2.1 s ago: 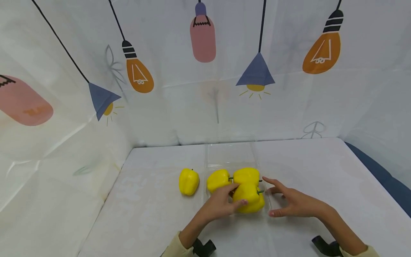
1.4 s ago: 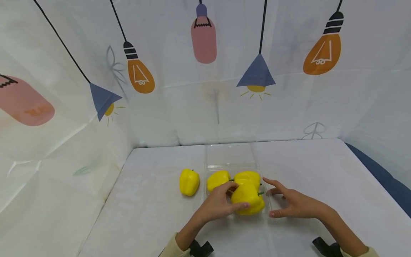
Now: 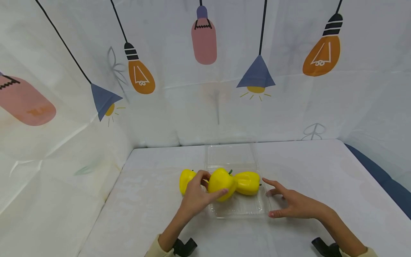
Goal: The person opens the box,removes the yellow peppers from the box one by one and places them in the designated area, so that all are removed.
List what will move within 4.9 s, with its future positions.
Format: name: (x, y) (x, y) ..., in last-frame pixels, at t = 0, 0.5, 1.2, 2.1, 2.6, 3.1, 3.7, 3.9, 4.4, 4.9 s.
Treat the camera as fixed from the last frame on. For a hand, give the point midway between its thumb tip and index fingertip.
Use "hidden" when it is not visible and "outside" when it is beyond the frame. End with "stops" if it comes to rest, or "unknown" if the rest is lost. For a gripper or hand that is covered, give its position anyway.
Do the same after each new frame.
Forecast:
yellow bell pepper: (222, 185) (211, 181) (196, 178) (173, 175) (167, 176) (167, 179) (169, 181) stops
left hand: (220, 187) (209, 183) (193, 180) (168, 177) (162, 179) (163, 182) (165, 186) stops

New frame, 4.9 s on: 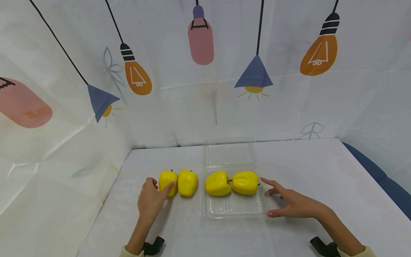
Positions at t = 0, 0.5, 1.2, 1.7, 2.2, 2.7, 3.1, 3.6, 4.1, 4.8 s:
left hand: (163, 187) (167, 184) (181, 183) (196, 183) (204, 184) (211, 186) (214, 186) (219, 185) stops

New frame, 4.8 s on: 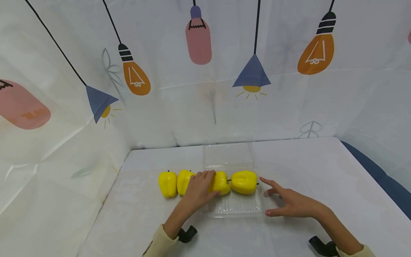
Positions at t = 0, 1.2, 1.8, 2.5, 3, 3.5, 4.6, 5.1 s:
yellow bell pepper: (218, 183) (217, 184) (216, 183) (213, 181) (209, 181) (205, 183) (192, 192) (188, 197)
left hand: (219, 185) (219, 186) (217, 185) (213, 182) (210, 183) (204, 183) (191, 191) (187, 195)

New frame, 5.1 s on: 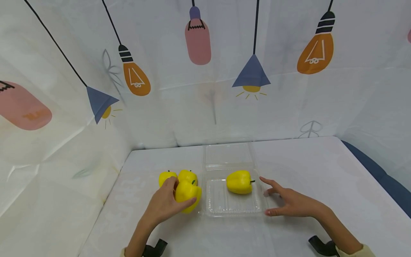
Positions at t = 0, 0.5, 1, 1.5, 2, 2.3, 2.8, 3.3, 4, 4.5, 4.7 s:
yellow bell pepper: (188, 196) (185, 200) (183, 204) (182, 209) (182, 210) (183, 210) (185, 210) stops
left hand: (187, 195) (183, 198) (180, 203) (180, 208) (181, 209) (182, 207) (184, 207) (182, 208) (187, 195) (201, 187) (206, 187)

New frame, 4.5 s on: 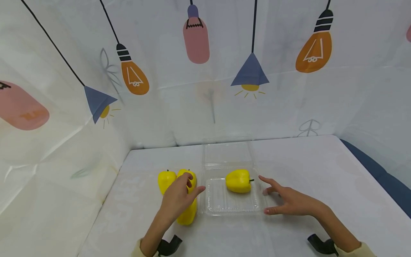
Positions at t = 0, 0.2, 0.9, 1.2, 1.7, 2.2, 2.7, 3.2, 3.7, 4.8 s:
left hand: (199, 186) (205, 186) (220, 184) (224, 182) (232, 184) (237, 184) (240, 183) stops

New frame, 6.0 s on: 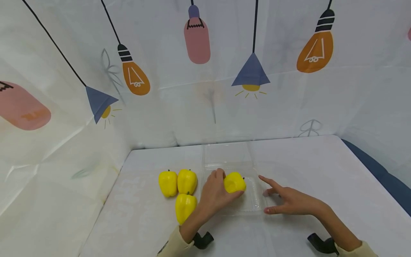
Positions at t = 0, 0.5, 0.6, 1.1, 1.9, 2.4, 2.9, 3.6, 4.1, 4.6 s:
yellow bell pepper: (234, 183) (229, 184) (228, 184) (219, 184) (208, 185) (200, 185) (191, 186) (179, 187) (173, 192) (166, 196)
left hand: (235, 187) (230, 187) (229, 187) (220, 187) (207, 187) (198, 188) (189, 186) (179, 188) (171, 191) (163, 196)

